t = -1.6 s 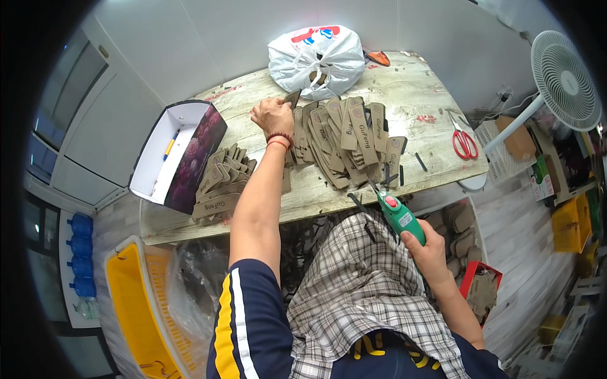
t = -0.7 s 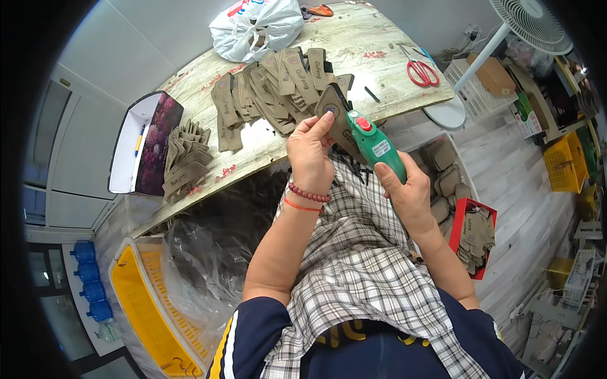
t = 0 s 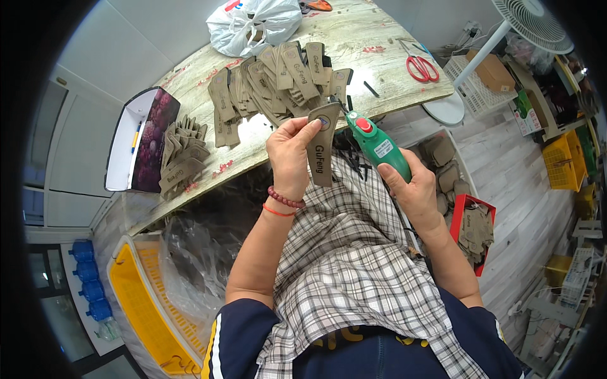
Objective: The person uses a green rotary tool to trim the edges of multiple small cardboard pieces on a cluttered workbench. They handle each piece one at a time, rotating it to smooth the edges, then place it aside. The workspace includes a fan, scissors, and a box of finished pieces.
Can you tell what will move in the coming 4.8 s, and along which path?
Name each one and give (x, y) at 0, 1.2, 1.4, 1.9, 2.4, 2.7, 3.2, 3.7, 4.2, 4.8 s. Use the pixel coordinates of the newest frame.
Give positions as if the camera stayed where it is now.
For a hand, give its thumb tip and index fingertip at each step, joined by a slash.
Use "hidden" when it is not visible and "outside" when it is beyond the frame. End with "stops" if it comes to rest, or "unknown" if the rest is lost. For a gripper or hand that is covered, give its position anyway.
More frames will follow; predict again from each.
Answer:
green electric cutting tool: (380, 148) (352, 145) (347, 142) (359, 138) (373, 144) (375, 139) (374, 146) (362, 149) (360, 147) (352, 142)
brown GuFeng piece: (321, 147) (167, 156) (167, 156) hidden hidden hidden hidden hidden hidden hidden
brown GuFeng piece: hidden (228, 87) (225, 77) (305, 111) (334, 117) (348, 144) (314, 143) (166, 142) (170, 153) hidden
left hand: (317, 122)/(315, 119) (226, 81)/(218, 83) (222, 82)/(216, 85) (289, 98)/(287, 97) (323, 114)/(327, 113) (335, 124)/(335, 124) (309, 124)/(311, 120) (163, 126)/(164, 126) (226, 81)/(216, 79) (222, 83)/(213, 83)
right hand: (380, 166)/(389, 154) (355, 162)/(364, 152) (348, 159)/(357, 149) (360, 156)/(367, 151) (370, 161)/(378, 154) (374, 158)/(381, 149) (372, 164)/(382, 152) (364, 166)/(370, 157) (361, 163)/(369, 156) (354, 161)/(363, 151)

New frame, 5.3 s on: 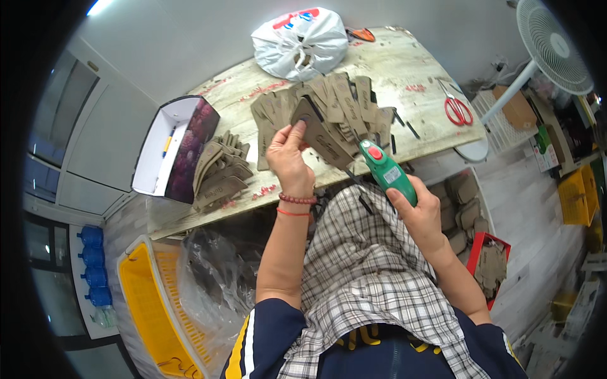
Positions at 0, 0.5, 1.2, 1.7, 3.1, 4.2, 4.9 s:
green electric cutting tool: (388, 172) (411, 192) (413, 197) (414, 191) (412, 197) stops
brown GuFeng piece: (321, 135) (375, 161) (378, 166) (389, 189) hidden hidden hidden
stack of brown pieces: (220, 171) (220, 171) (220, 171) (220, 171) (223, 166) (229, 146) (226, 150)
left hand: (299, 122)/(297, 122) (360, 152)/(362, 151) (369, 160)/(368, 161) (375, 172)/(374, 172) (214, 157)/(197, 136) (233, 159)/(207, 141) (249, 145)/(206, 135)
right hand: (390, 192)/(397, 182) (410, 209)/(414, 202) (412, 214)/(417, 205) (413, 208)/(417, 201) (416, 212)/(418, 210) stops

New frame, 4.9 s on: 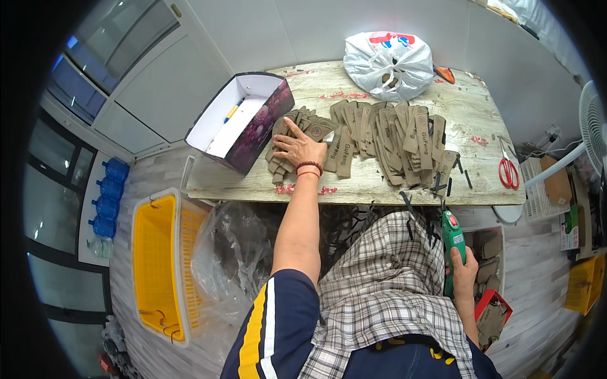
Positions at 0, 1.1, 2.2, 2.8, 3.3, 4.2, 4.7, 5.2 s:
green electric cutting tool: (453, 238) (459, 246) (457, 238) (459, 244) (455, 243) (435, 233) (444, 234) (455, 233)
stack of brown pieces: (300, 140) (300, 137) hidden (248, 126) stops
brown GuFeng piece: hidden hidden (294, 155) (270, 97) (244, 118) hidden hidden hidden
brown GuFeng piece: (333, 152) (333, 152) (333, 152) (333, 152) (334, 152) (345, 184) (419, 205) (438, 196)
left hand: (319, 142)/(283, 118) (283, 143)/(282, 107) (255, 109)/(254, 102) (264, 108)/(266, 97) (336, 132)/(329, 132) (336, 166)/(334, 167) (404, 179)/(400, 178) (428, 184)/(422, 182)
right hand: (454, 249)/(452, 250) (459, 257)/(458, 257) (457, 250)/(456, 250) (458, 256)/(458, 255) (453, 255)/(454, 253) (432, 249)/(438, 242) (442, 248)/(444, 243) (452, 247)/(453, 242)

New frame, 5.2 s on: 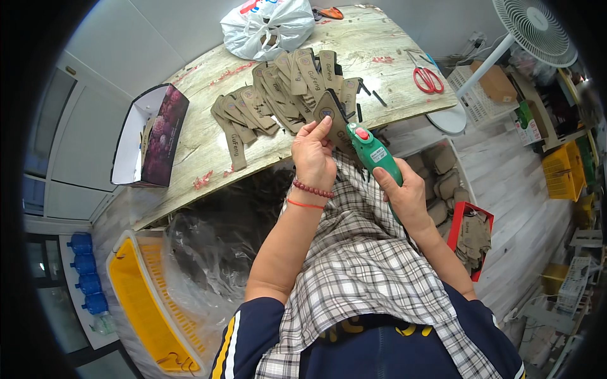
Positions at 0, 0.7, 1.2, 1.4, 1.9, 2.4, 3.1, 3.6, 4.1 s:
green electric cutting tool: (376, 154) (383, 150) (382, 155) (381, 159) (374, 167) (372, 169) (360, 147) (376, 147) (381, 150)
brown GuFeng piece: (335, 123) (348, 157) (330, 155) (322, 152) (202, 155) (188, 171) stops
brown GuFeng piece: hidden hidden hidden hidden hidden (230, 101) (306, 117) (340, 123) (334, 151)
left hand: (325, 117)/(320, 117) (338, 137)/(334, 137) (326, 135)/(325, 131) (320, 133)/(319, 131) (203, 146)/(204, 146) (238, 109)/(231, 103) (284, 105)/(282, 105) (328, 118)/(329, 119) (326, 127)/(326, 125)
right hand: (376, 171)/(380, 166) (383, 167)/(387, 164) (384, 172)/(387, 169) (383, 175)/(387, 169) (376, 183)/(381, 176) (375, 182)/(380, 179) (362, 165)/(368, 155) (376, 164)/(382, 157) (382, 166)/(387, 158)

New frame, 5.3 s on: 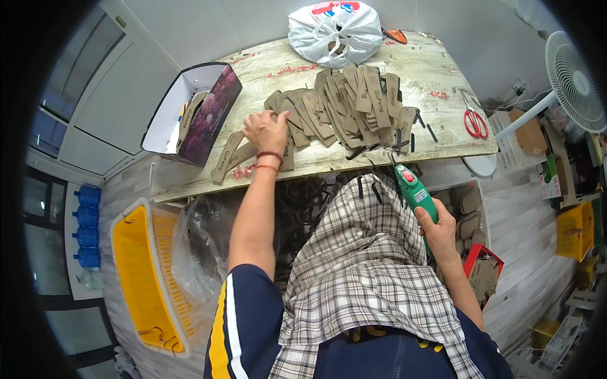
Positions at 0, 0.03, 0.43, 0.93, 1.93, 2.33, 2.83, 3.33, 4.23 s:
green electric cutting tool: (416, 193) (417, 193) (410, 187) (419, 180) (427, 181) (424, 187) (417, 190) (414, 192) (409, 174)
brown GuFeng piece: (288, 112) (288, 112) (284, 106) (390, 139) (401, 183) (378, 168) (372, 155) (236, 143) (230, 153)
left hand: (283, 116)/(271, 114) (288, 115)/(276, 113) (281, 102)/(275, 102) (367, 125)/(367, 123) (389, 156)/(388, 154) (375, 147)/(376, 145) (364, 144)/(365, 144) (240, 133)/(239, 133) (335, 114)/(336, 112)
right hand: (417, 209)/(421, 204) (417, 209)/(421, 204) (411, 204)/(416, 196) (418, 198)/(423, 189) (425, 198)/(429, 191) (424, 203)/(428, 194) (417, 208)/(423, 195) (416, 207)/(419, 200) (411, 192)/(415, 186)

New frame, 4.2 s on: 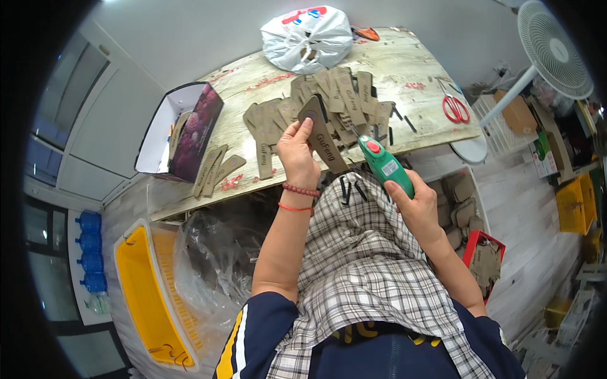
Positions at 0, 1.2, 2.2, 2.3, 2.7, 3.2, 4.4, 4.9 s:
green electric cutting tool: (386, 167) (411, 172) (389, 185) (395, 187) (389, 185) (381, 176) (410, 174) (401, 180)
brown GuFeng piece: (322, 136) (367, 169) (287, 148) (230, 147) (213, 172) stops
brown GuFeng piece: (264, 154) (264, 154) (264, 154) (264, 154) (267, 159) (325, 152) (361, 173) (339, 162)
left hand: (307, 118)/(307, 117) (361, 147)/(363, 145) (279, 142)/(280, 145) (229, 144)/(230, 146) (262, 138)/(256, 141) (306, 135)/(305, 132) (359, 151)/(360, 148) (341, 150)/(342, 148)
right hand: (388, 184)/(395, 178) (411, 188)/(414, 182) (392, 202)/(398, 189) (395, 202)/(401, 192) (392, 201)/(397, 194) (383, 195)/(390, 185) (409, 191)/(414, 183) (401, 197)/(409, 184)

